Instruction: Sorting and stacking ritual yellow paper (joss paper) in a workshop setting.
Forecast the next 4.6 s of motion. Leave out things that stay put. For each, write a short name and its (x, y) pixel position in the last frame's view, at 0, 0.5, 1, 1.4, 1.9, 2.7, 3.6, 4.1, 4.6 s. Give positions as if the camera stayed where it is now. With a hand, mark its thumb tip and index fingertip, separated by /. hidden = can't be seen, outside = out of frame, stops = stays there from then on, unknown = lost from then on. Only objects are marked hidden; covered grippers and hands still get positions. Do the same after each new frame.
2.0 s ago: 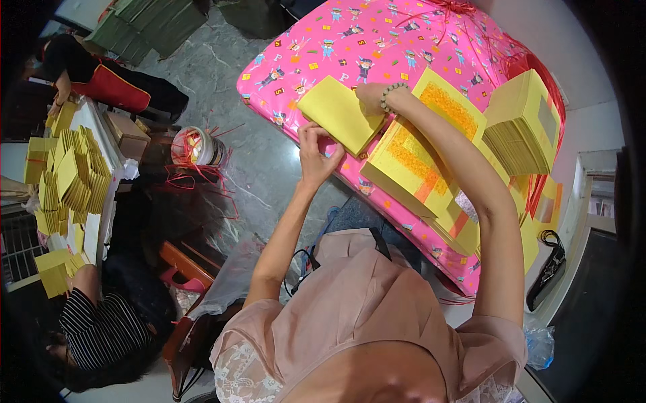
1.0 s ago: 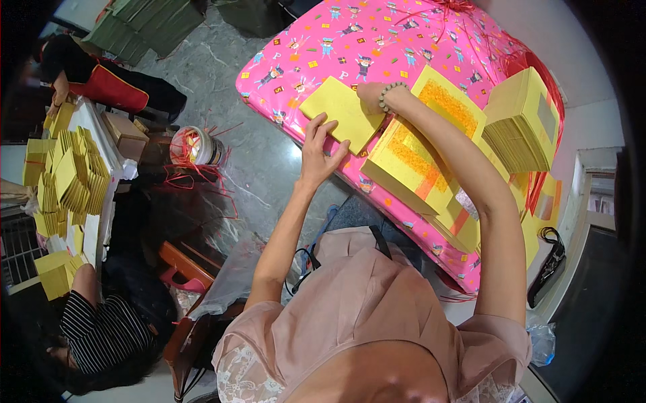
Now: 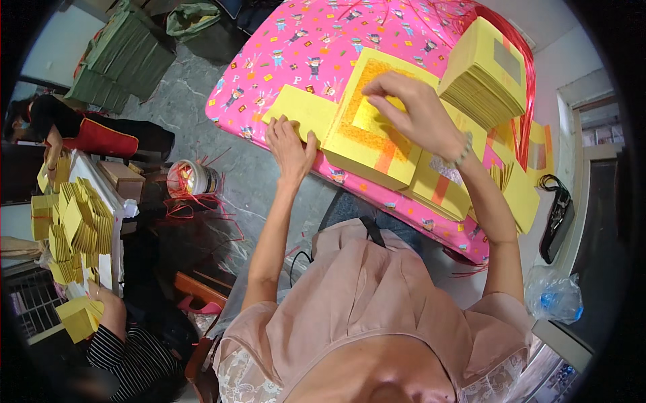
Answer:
bundle of yellow joss paper with gold foil: (380, 116) (380, 116) (380, 116) (387, 110) (385, 110) (385, 108) (389, 83) stops
left hand: (311, 135)/(293, 121) (313, 133)/(294, 110) (307, 126)/(288, 106) (347, 157)/(351, 136) (352, 156)/(356, 145) (353, 146)/(352, 137) (396, 124)/(405, 86) (396, 123)/(402, 87) unknown
right hand: (374, 102)/(373, 93) (394, 184)/(399, 156) (394, 175)/(399, 170) (397, 167)/(397, 165) (397, 164)/(397, 164) (394, 166)/(399, 154) (416, 66)/(420, 65) (398, 61)/(396, 60) (397, 63)/(396, 59)

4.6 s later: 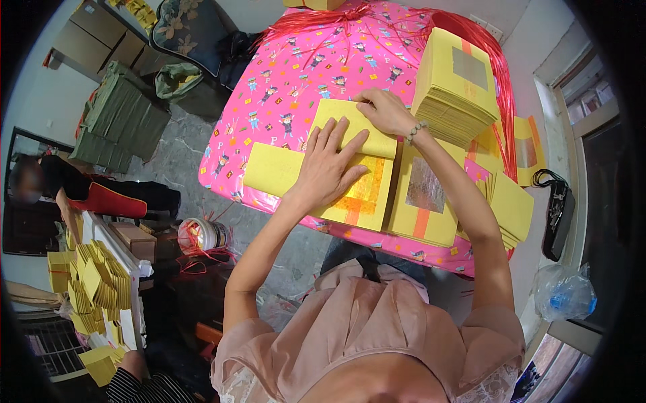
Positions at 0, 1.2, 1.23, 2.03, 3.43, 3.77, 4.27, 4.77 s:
bundle of yellow joss paper with gold foil: (354, 129) (359, 130) (359, 130) (358, 132) (272, 176) stops
right hand: (359, 105)/(359, 100) (368, 185)/(367, 144) (368, 186)/(367, 145) (371, 166)/(366, 141) (366, 175)/(360, 160) (370, 172)/(363, 160) stops

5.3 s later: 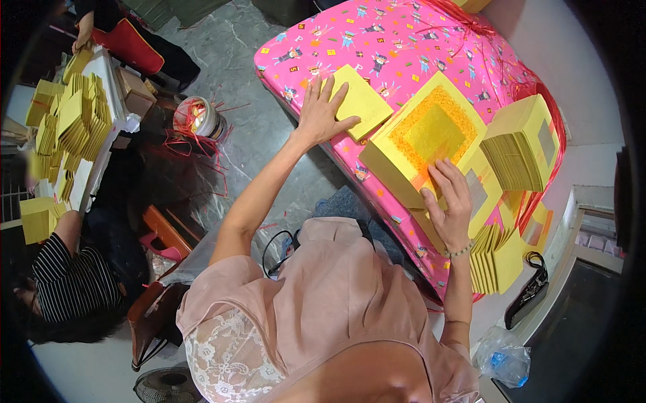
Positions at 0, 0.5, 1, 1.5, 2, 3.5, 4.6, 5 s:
bundle of yellow joss paper with gold foil: (431, 133) (431, 133) (438, 133) (441, 135) (440, 136) (449, 111) stops
left hand: (358, 120)/(344, 85) (354, 116)/(342, 81) (375, 116)/(382, 101) (392, 163)/(398, 152) (391, 163)/(397, 152) (441, 156)/(460, 123) (438, 156)/(452, 125) (436, 159)/(450, 125)
right hand: (425, 190)/(433, 168) (416, 191)/(425, 179) (422, 184)/(422, 180) (421, 182)/(422, 179) (422, 182)/(421, 178) (468, 98)/(467, 99) (461, 111)/(465, 103) (441, 154)/(456, 128)

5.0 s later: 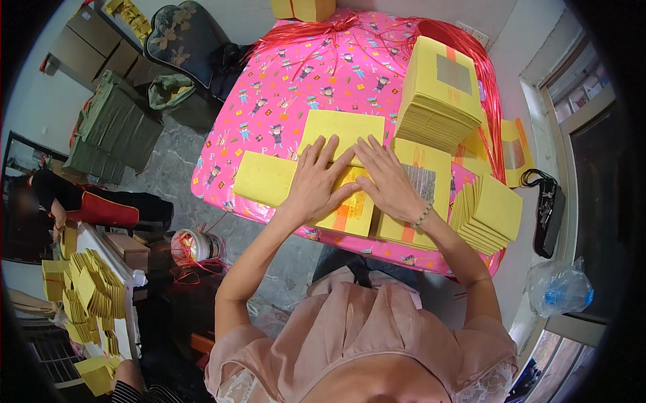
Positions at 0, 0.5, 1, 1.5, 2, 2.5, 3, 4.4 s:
bundle of yellow joss paper with gold foil: (343, 137) (345, 137) (343, 137) (338, 137) (315, 166) (307, 176) (302, 184) (340, 190)
left hand: (357, 185)/(352, 148) (348, 192)/(342, 146) (336, 181)/(332, 142) (293, 143)/(284, 134) (286, 174)/(279, 153) (279, 184)/(274, 166) (281, 195)/(272, 188) (298, 175)/(309, 156)
right hand: (358, 179)/(358, 146) (356, 191)/(349, 157) (357, 182)/(349, 155) (352, 167)/(351, 153) (356, 166)/(366, 130) (349, 176)/(348, 159) (359, 191)/(351, 187) (368, 179)/(363, 154)

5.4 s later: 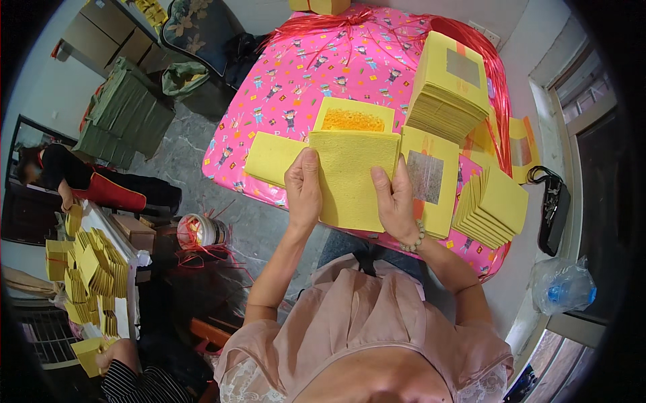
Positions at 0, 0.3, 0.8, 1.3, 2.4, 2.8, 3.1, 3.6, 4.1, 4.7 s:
bundle of yellow joss paper with gold foil: (353, 179) (346, 183) (328, 156) (261, 142) (285, 162) (285, 164) (286, 163) (277, 162) stops
bundle of yellow joss paper with gold foil: (354, 120) (354, 120) (354, 120) (354, 120) (354, 120) (354, 120) (354, 120) (354, 120) (354, 120) (338, 162)
left hand: (309, 151)/(330, 156) (306, 146)/(324, 150) (314, 165)/(321, 160) (248, 153)/(237, 145) (284, 173)/(254, 168) (284, 177)/(253, 173) (284, 177)/(266, 159) (304, 176)/(283, 155) (294, 171)/(278, 154) (332, 206)/(332, 189)
right hand: (374, 168)/(373, 150) (365, 172)/(365, 162) (353, 142)/(349, 134) (284, 130)/(296, 125) (307, 153)/(309, 143) (307, 155)/(309, 144) (303, 151)/(306, 141) (288, 136)/(291, 129) (362, 213)/(368, 190) (365, 203)/(366, 199)

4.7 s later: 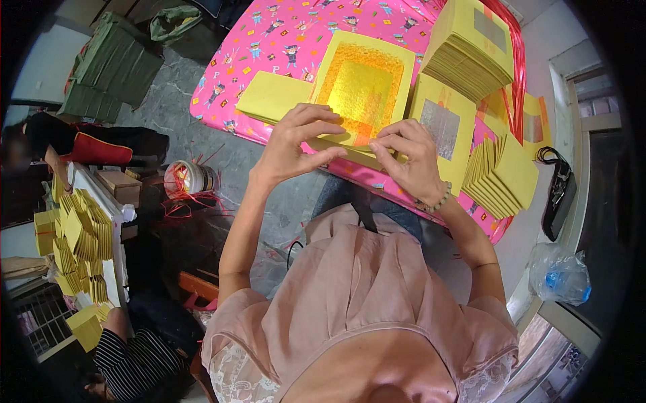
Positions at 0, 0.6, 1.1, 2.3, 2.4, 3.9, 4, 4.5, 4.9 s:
bundle of yellow joss paper with gold foil: (361, 93) (363, 91) (363, 91) (366, 65) (366, 65) (364, 68) (365, 65) stops
left hand: (339, 148)/(340, 129) (339, 145)/(341, 135) (340, 145)/(341, 133) (378, 106)/(385, 69) (378, 106)/(385, 70) unknown
right hand: (376, 148)/(378, 145) (377, 143)/(377, 143) (377, 143)/(377, 142) (395, 42)/(400, 42) (395, 41)/(400, 39) (370, 45)/(371, 43) (374, 46)/(376, 34) (380, 124)/(379, 85) (382, 123)/(377, 88)

